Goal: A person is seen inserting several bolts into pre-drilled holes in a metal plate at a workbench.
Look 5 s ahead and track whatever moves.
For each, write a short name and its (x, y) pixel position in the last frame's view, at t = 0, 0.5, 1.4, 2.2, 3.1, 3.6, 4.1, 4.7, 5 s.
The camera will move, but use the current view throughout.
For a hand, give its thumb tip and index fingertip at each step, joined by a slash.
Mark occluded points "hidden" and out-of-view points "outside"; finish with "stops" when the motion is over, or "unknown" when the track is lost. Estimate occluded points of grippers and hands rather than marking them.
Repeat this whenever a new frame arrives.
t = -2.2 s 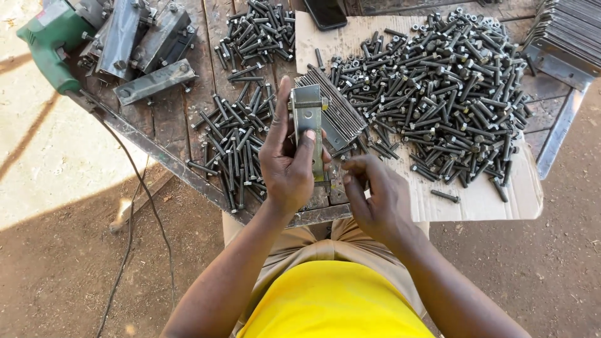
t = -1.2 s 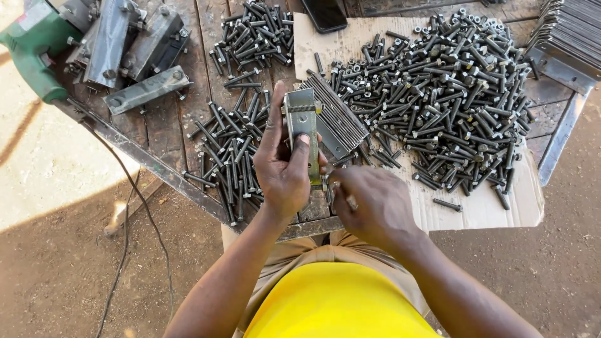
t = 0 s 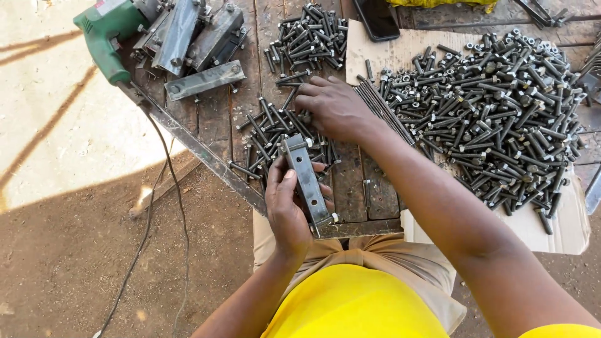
steel angle bracket with bolts: (308, 183) (329, 175) (357, 186) (353, 174) (352, 179) (339, 177) (341, 180) (343, 183) (347, 185)
long dark hex bolt: hidden (348, 142) (363, 171) (347, 149) (346, 160) (330, 157) (344, 156) (362, 154) (370, 157)
long dark hex bolt: hidden (372, 127) (388, 166) (362, 199) hidden hidden hidden (367, 197) (371, 200)
small hex nut: hidden hidden hidden hidden hidden hidden (400, 70) (399, 132) (383, 150)
left hand: (291, 174)/(299, 154) (334, 172)/(320, 152) (365, 179)/(354, 150) (355, 174)/(337, 151) (348, 175)/(348, 157) (315, 167)/(326, 153) (333, 164)/(329, 159) (322, 160)/(327, 148) (329, 160)/(333, 148)
right hand: (311, 113)/(298, 107) (351, 129)/(353, 107) (371, 167)/(362, 126) (373, 195)/(354, 194) (414, 98)/(406, 90) (393, 79)/(385, 70) (399, 69)/(398, 66) (407, 136)/(392, 128) (388, 156)/(381, 144)

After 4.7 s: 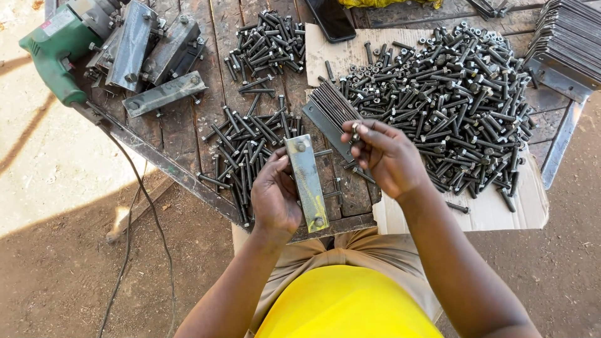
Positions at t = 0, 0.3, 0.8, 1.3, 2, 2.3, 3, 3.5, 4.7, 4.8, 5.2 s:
steel angle bracket with bolts: (307, 183) (310, 185) (307, 187) (315, 194) (313, 195) (311, 194) (311, 196) (312, 195) (297, 181) stops
long dark hex bolt: (322, 153) (329, 155) (326, 158) (337, 168) (336, 168) (333, 167) (334, 170) (334, 169) (307, 150) stops
long dark hex bolt: (332, 194) (335, 198) (331, 199) (333, 204) (335, 212) (334, 210) (333, 209) (334, 209) (327, 193) stops
small hex nut: (355, 128) (343, 147) (337, 156) (349, 168) (346, 168) (345, 168) (343, 170) (341, 167) (315, 148) stops
left hand: (283, 163)/(288, 150) (290, 162)/(293, 150) (288, 165)/(289, 152) (298, 171)/(302, 156) (302, 170)/(301, 154) (296, 169)/(298, 153) (293, 171)/(302, 157) (294, 171)/(301, 157) (275, 160)/(274, 155) stops
right hand: (363, 131)/(348, 125) (347, 152)/(340, 141) (338, 163)/(334, 150) (358, 151)/(345, 178) (352, 174)/(351, 175) (345, 170)/(342, 162) (352, 159)/(342, 199) (345, 175)/(340, 167) (341, 196)/(340, 183) (341, 196)/(340, 183) (339, 196)/(338, 188)

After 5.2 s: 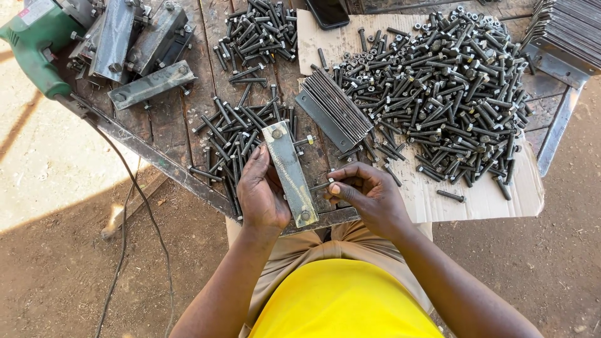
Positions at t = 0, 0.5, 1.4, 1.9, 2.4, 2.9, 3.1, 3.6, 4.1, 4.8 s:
steel angle bracket with bolts: (290, 174) (301, 180) (294, 168) (290, 166) (286, 155) (230, 75) outside outside outside (194, 7)
long dark hex bolt: (301, 142) (318, 149) (308, 135) (302, 133) hidden hidden hidden hidden hidden hidden
small hex nut: (310, 140) (326, 148) (317, 133) (312, 131) hidden hidden hidden hidden hidden hidden
small hex nut: (332, 181) (339, 192) (332, 182) (326, 181) hidden hidden hidden hidden hidden hidden
left hand: (266, 149)/(264, 144) (278, 155)/(284, 144) (265, 143)/(268, 133) (263, 140)/(263, 132) (253, 137)/(258, 129) (212, 98)/(191, 60) (155, 26)/outside (141, 30)/(105, 2) (148, 35)/(115, 10) (289, 123)/(269, 127)
right hand: (331, 188)/(330, 180) (339, 173)/(332, 207) (345, 175)/(335, 173) (335, 184)/(327, 183) (322, 159)/(312, 141) (224, 108)/(221, 54) (170, 31)/outside outside (179, 14)/(181, 1) (330, 148)/(322, 143)

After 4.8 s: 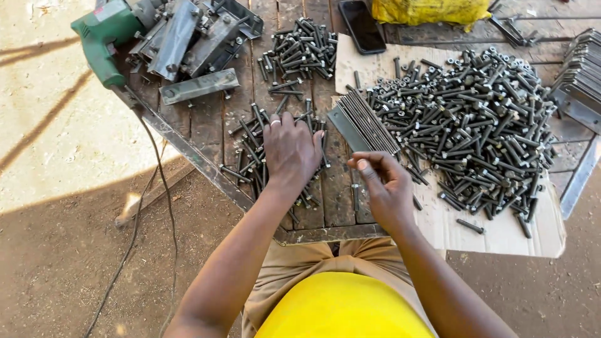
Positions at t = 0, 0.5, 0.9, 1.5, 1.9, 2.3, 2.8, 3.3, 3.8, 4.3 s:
steel angle bracket with yellow mark: (349, 133) (349, 133) (349, 133) (349, 133) (351, 136) (355, 166) (377, 173) (359, 184) (350, 181) (348, 179)
long dark hex bolt: hidden (321, 118) (373, 169) (387, 180) (415, 175) (410, 172) (381, 182) (360, 164) (350, 159) (346, 158)
long dark hex bolt: hidden hidden hidden (409, 185) (439, 185) (451, 187) (397, 190) (397, 199) (366, 206) (357, 205)
left hand: (321, 135)/(301, 136) (327, 125)/(325, 126) (362, 170)/(364, 171) (362, 143)/(361, 146) (347, 136)/(350, 133) (346, 171)/(356, 165) (363, 185)/(374, 186) (352, 188)/(360, 180) (351, 185)/(350, 177) (349, 184)/(349, 177)
right hand: (362, 162)/(355, 157) (368, 182)/(359, 178) (389, 175)/(384, 165) (399, 187)/(395, 188) (426, 191)/(422, 181) (440, 195)/(427, 182) (383, 197)/(384, 182) (385, 197)/(379, 184) (367, 213)/(372, 210) (362, 207)/(372, 206)

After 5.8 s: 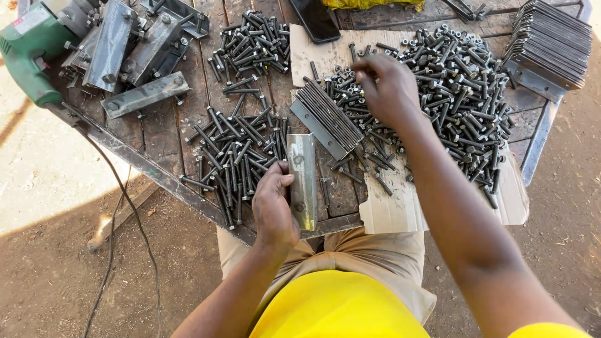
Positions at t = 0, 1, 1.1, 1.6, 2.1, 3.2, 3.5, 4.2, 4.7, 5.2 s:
steel angle bracket with yellow mark: (302, 181) (297, 190) (296, 190) (293, 192) (296, 192) (300, 197) (295, 192) (298, 189) (292, 183) (282, 181)
long dark hex bolt: (298, 160) (306, 160) (305, 161) (305, 162) (310, 169) (317, 176) (312, 169) (316, 168) (302, 161) (286, 157)
long dark hex bolt: (299, 207) (316, 200) (318, 200) (319, 204) (327, 205) (325, 211) (321, 206) (326, 204) (326, 200) (319, 195)
small hex nut: hidden hidden hidden (339, 124) (320, 165) (327, 177) (322, 169) (322, 167) (310, 160) (295, 154)
left hand: (287, 179)/(296, 175) (271, 166)/(293, 155) (283, 167)/(293, 156) (288, 169)/(289, 159) (292, 165)/(292, 159) (309, 171)/(303, 163) (301, 168)/(298, 160) (308, 162)/(303, 155) (286, 158)/(291, 158) (265, 148)/(280, 153)
right hand: (359, 73)/(354, 66) (349, 66)/(348, 68) (352, 54)/(347, 61) (345, 120)/(333, 118) (325, 161)/(316, 156) (330, 163)/(323, 196) (346, 165)/(339, 156) (347, 169)/(340, 160) (338, 192)/(327, 173) (332, 187)/(324, 177)

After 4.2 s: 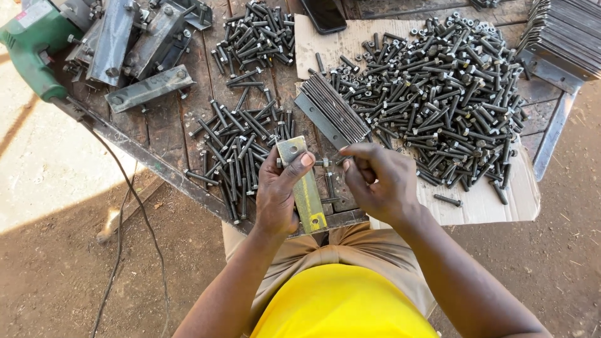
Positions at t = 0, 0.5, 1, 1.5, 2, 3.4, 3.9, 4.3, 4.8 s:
steel angle bracket with yellow mark: (301, 185) (295, 179) (285, 177) (286, 177) (286, 178) (291, 180) (288, 178) (285, 177) (290, 182)
long dark hex bolt: (319, 163) (305, 156) (289, 152) (290, 151) (291, 154) (299, 154) (293, 152) (290, 152) (295, 156)
small hex nut: (326, 162) (314, 155) (298, 149) (298, 150) (298, 152) (307, 152) (300, 150) (297, 149) (302, 154)
left hand: (312, 158)/(307, 150) (289, 153)/(294, 154) (268, 143)/(283, 148) (270, 143)/(280, 150) (272, 144)/(283, 153) (279, 145)/(291, 151) (275, 145)/(286, 151) (272, 143)/(283, 152) (275, 146)/(286, 156)
right hand: (351, 164)/(344, 155) (342, 187)/(331, 168) (336, 182)/(327, 172) (332, 190)/(327, 173) (336, 193)/(328, 185) (347, 192)/(336, 209) (348, 192)/(337, 179) (339, 193)/(333, 183) (341, 187)/(336, 201)

